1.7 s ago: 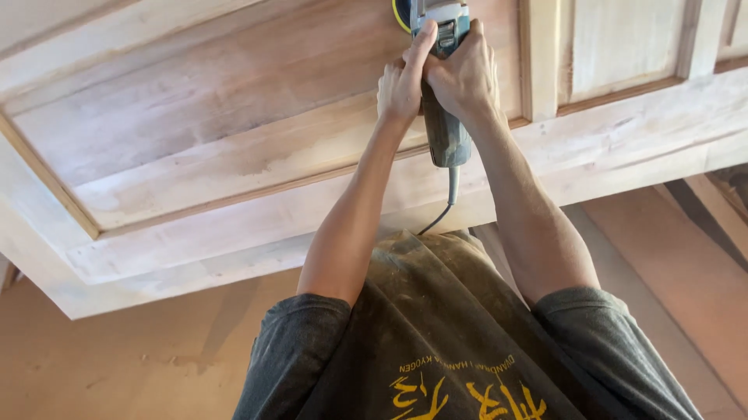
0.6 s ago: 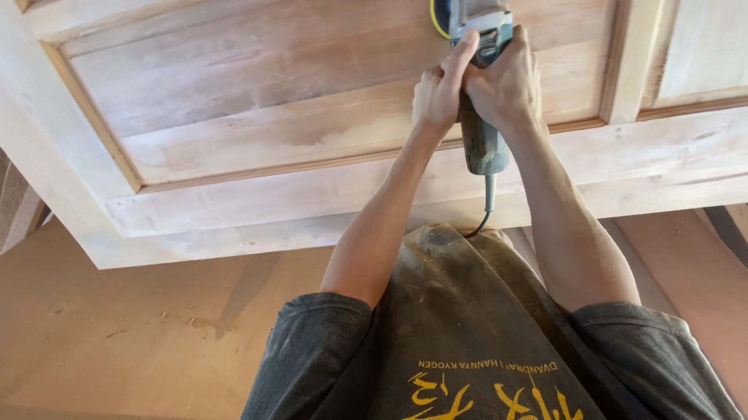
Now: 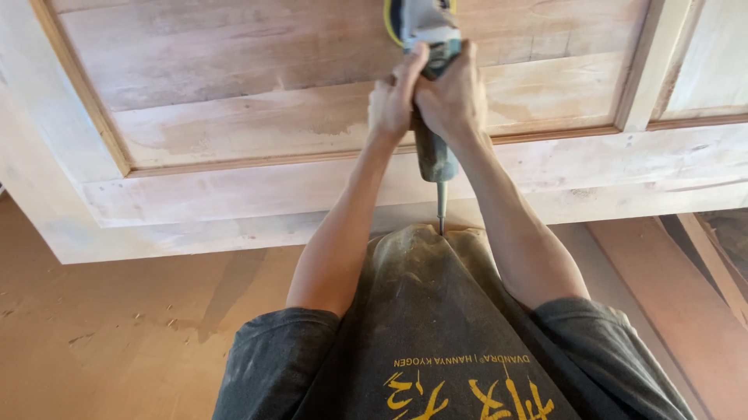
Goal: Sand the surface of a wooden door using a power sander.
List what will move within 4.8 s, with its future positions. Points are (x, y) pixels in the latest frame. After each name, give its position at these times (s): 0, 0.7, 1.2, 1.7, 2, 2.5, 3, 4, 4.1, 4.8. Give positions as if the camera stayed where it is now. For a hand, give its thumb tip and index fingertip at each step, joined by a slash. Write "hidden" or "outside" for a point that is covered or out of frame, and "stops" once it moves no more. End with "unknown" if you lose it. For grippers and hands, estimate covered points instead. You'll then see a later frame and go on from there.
corded power sander with yellow-rimmed disc: (431, 72) (511, 56) (576, 56) (573, 80) (564, 74) (430, 81) (482, 81) (531, 89) (493, 91) (423, 87)
left hand: (418, 56)/(422, 82) (511, 39)/(492, 59) (596, 33)/(569, 72) (599, 56)/(554, 92) (575, 51)/(551, 100) (395, 87)/(433, 102) (461, 99)/(482, 128) (513, 109)/(530, 126) (473, 112)/(492, 122) (403, 82)/(443, 66)
right hand: (402, 67)/(447, 53) (483, 49)/(524, 34) (556, 37)/(575, 25) (545, 68)/(581, 64) (535, 72)/(575, 48) (409, 92)/(438, 48) (476, 116)/(491, 47) (513, 111)/(534, 48) (477, 123)/(491, 55) (395, 83)/(431, 49)

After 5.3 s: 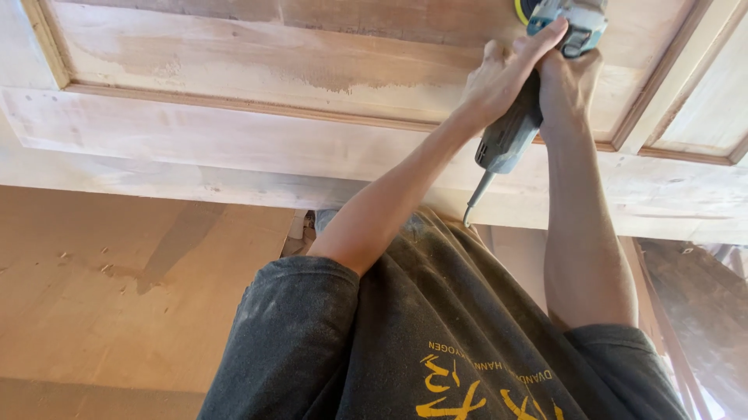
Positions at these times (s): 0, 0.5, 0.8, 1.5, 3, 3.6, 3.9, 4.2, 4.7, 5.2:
corded power sander with yellow-rimmed disc: (543, 64) (487, 55) (428, 38) (391, 60) (451, 90) (405, 108) (453, 109) (516, 105) (460, 34) (455, 35)
left hand: (553, 44)/(527, 56) (485, 33)/(493, 51) (408, 12)/(436, 29) (362, 42)/(403, 59) (443, 79)/(463, 113) (392, 88)/(414, 111) (465, 92)/(461, 122) (537, 88)/(524, 114) (432, 27)/(476, 42) (431, 33)/(466, 40)
right hand: (531, 43)/(533, 48) (467, 43)/(478, 38) (401, 24)/(419, 18) (372, 60)/(387, 35) (445, 95)/(450, 79) (381, 104)/(404, 97) (435, 98)/(447, 101) (502, 96)/(507, 100) (449, 37)/(453, 20) (430, 46)/outside

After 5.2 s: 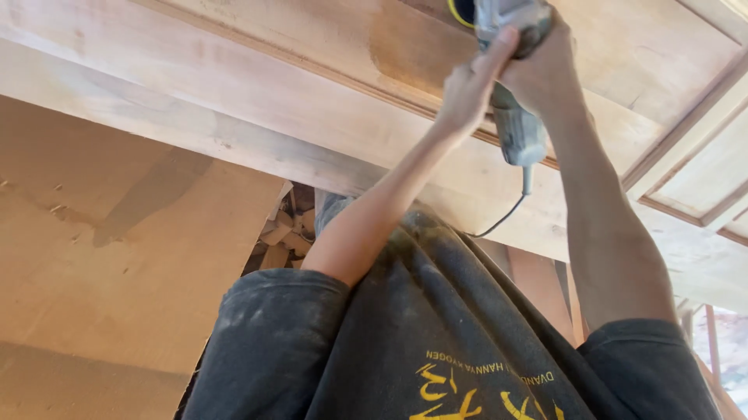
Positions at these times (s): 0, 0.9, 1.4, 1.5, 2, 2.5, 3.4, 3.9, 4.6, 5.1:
corded power sander with yellow-rimmed disc: (512, 52) (403, 49) (605, 136) (592, 129) (574, 132) (595, 130) (609, 122) (539, 115) (585, 140) (582, 131)
left hand: (508, 46)/(514, 59) (392, 27)/(399, 36) (638, 128)/(587, 143) (622, 122)/(569, 144) (632, 108)/(565, 118) (652, 114)/(579, 129) (648, 108)/(600, 123) (558, 102)/(525, 110) (622, 130)/(567, 153) (606, 120)/(569, 122)
right hand: (481, 58)/(508, 15) (379, 42)/(414, 18) (586, 124)/(589, 128) (580, 121)/(583, 115) (558, 122)/(565, 129) (586, 115)/(589, 116) (594, 110)/(604, 105) (527, 115)/(544, 99) (566, 133)/(576, 126) (567, 128)/(579, 117)

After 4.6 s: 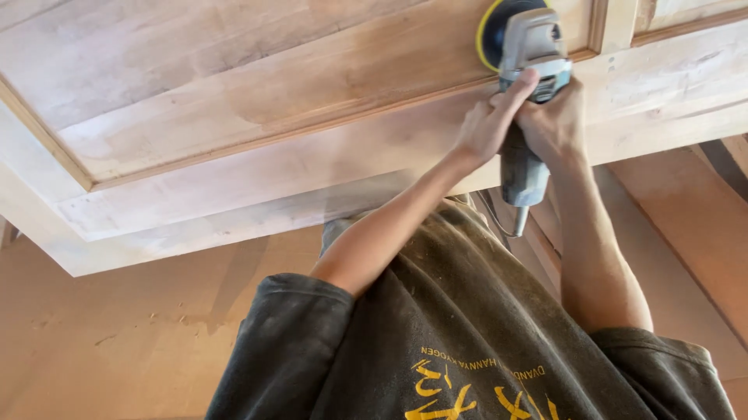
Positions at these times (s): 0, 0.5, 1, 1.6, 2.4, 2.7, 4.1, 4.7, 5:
corded power sander with yellow-rimmed disc: (529, 93) (523, 83) (511, 97) (547, 112) (558, 79) (559, 57) (375, 151) (492, 109) (418, 141)
left hand: (532, 83)/(534, 107) (515, 74)/(519, 69) (521, 90)/(508, 110) (567, 96)/(534, 115) (561, 63)/(557, 91) (554, 50)/(562, 34) (344, 170)/(394, 149) (487, 103)/(494, 116) (413, 137)/(425, 149)
right hand: (500, 99)/(517, 78) (499, 92)/(513, 67) (478, 98)/(486, 80) (519, 107)/(541, 95) (529, 79)/(551, 45) (542, 56)/(549, 36) (369, 174)/(375, 131) (474, 98)/(481, 100) (396, 140)/(410, 127)

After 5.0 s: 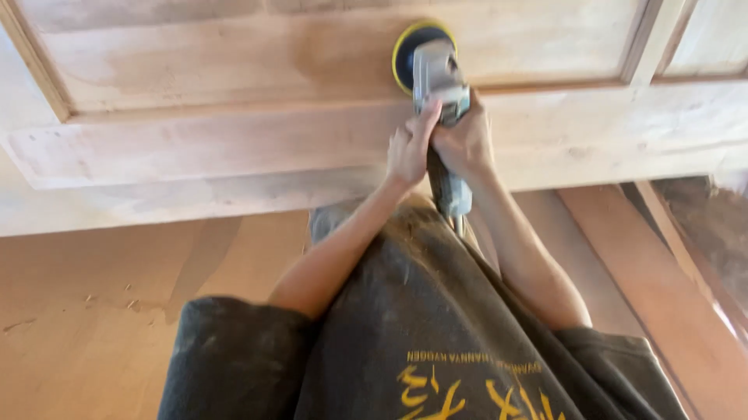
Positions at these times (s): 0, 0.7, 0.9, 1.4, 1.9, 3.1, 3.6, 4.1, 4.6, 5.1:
corded power sander with yellow-rimmed disc: (441, 114) (417, 103) (456, 100) (424, 95) (399, 115) (431, 119) (502, 120) (418, 121) (529, 102) (370, 104)
left hand: (451, 101)/(438, 128) (411, 85)/(413, 99) (451, 119)/(454, 93) (417, 84)/(421, 112) (397, 102)/(400, 123) (431, 113)/(425, 144) (524, 114)/(502, 141) (414, 113)/(410, 138) (547, 93)/(513, 121) (341, 106)/(377, 111)
right hand: (418, 109)/(432, 101) (397, 110)/(423, 87) (427, 99)/(443, 82) (407, 99)/(431, 83) (378, 121)/(400, 105) (410, 119)/(431, 113) (488, 114)/(489, 108) (398, 125)/(424, 113) (515, 94)/(517, 92) (349, 122)/(378, 95)

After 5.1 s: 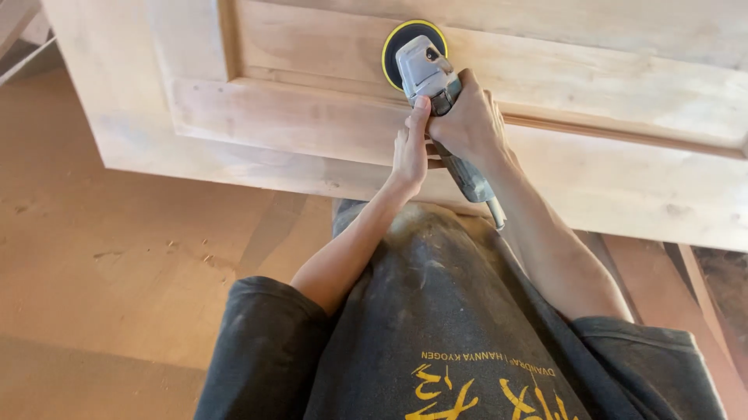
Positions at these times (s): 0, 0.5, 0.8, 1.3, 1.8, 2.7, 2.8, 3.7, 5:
corded power sander with yellow-rimmed disc: (441, 105) (337, 85) (328, 92) (326, 90) (330, 57) (407, 110) (435, 115) (547, 96) (505, 61)
left hand: (420, 101)/(440, 114) (300, 88)/(343, 84) (290, 96)/(337, 93) (292, 92)/(343, 107) (288, 56)/(346, 67) (402, 108)/(424, 136) (432, 111)/(446, 137) (561, 89)/(541, 118) (493, 58)/(524, 91)
right hand: (419, 118)/(449, 98) (321, 101)/(350, 72) (312, 108)/(338, 79) (312, 105)/(337, 79) (315, 74)/(337, 36) (386, 114)/(406, 101) (414, 113)/(430, 99) (535, 89)/(543, 82) (498, 68)/(509, 51)

